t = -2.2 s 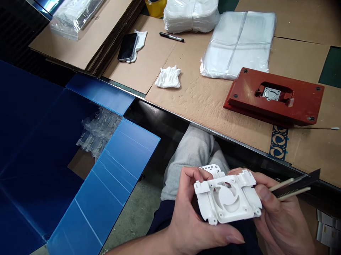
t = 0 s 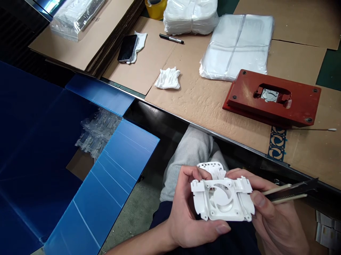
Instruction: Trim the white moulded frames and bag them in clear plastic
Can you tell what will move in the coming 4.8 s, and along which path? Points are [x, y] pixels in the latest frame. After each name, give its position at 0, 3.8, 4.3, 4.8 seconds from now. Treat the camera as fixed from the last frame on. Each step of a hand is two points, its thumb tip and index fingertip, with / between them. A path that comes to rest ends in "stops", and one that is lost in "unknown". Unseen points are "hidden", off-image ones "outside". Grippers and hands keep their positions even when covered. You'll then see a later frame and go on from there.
white moulded plastic frame: [222, 196] hidden hidden [195, 171]
trimming knife and stick bunch: [289, 191] hidden hidden [284, 178]

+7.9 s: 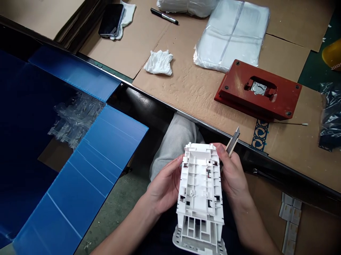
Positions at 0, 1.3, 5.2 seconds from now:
white moulded plastic frame: [200, 195] [200, 197] [144, 153]
trimming knife and stick bunch: [232, 143] [228, 144] [221, 162]
left hand: [186, 158]/[193, 155] [185, 159]/[197, 157] [111, 163]/[149, 136]
right hand: [216, 146]/[209, 150] [215, 147]/[211, 159] [225, 167]/[218, 157]

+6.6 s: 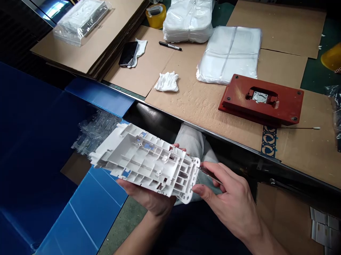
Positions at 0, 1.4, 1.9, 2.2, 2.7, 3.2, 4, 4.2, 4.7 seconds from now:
white moulded plastic frame: [148, 163] [198, 184] [202, 187] [201, 188] [193, 168] [168, 154] [148, 149] [148, 150] [144, 151]
trimming knife and stick bunch: [212, 176] [216, 170] [211, 179] [213, 179] [209, 158] [218, 150] [214, 163] [214, 164] [214, 167]
left hand: [118, 177]/[155, 141] [189, 156]/[207, 170] [193, 158]/[216, 163] [192, 160]/[213, 173] [174, 156]/[196, 152] [170, 150]/[168, 143] [173, 155]/[148, 133] stops
right hand: [193, 186]/[198, 168] [209, 222]/[191, 202] outside/[188, 214] outside/[190, 216] [211, 168]/[199, 154] [214, 151]/[212, 147] [203, 172]/[203, 152] [203, 172]/[205, 152] [203, 172]/[203, 154]

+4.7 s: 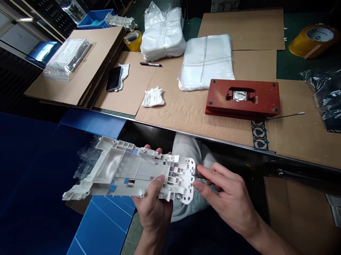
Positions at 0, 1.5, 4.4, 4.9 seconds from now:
white moulded plastic frame: [134, 174] [130, 165] hidden hidden
trimming knife and stick bunch: [205, 176] [214, 182] [233, 150] [233, 150]
left hand: [163, 173]/[135, 156] [159, 165]/[131, 149] unknown
right hand: [195, 184]/[193, 165] [203, 186]/[198, 174] [219, 186]/[210, 167] [219, 186]/[215, 169]

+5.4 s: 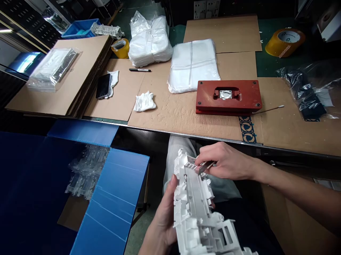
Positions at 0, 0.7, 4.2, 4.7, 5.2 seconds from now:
white moulded plastic frame: [197, 207] [190, 194] hidden hidden [200, 171]
trimming knife and stick bunch: [206, 166] [254, 150] outside outside outside
left hand: [177, 175]/[203, 181] [175, 178]/[207, 170] unknown
right hand: [203, 167]/[197, 169] [238, 149]/[248, 159] outside outside outside

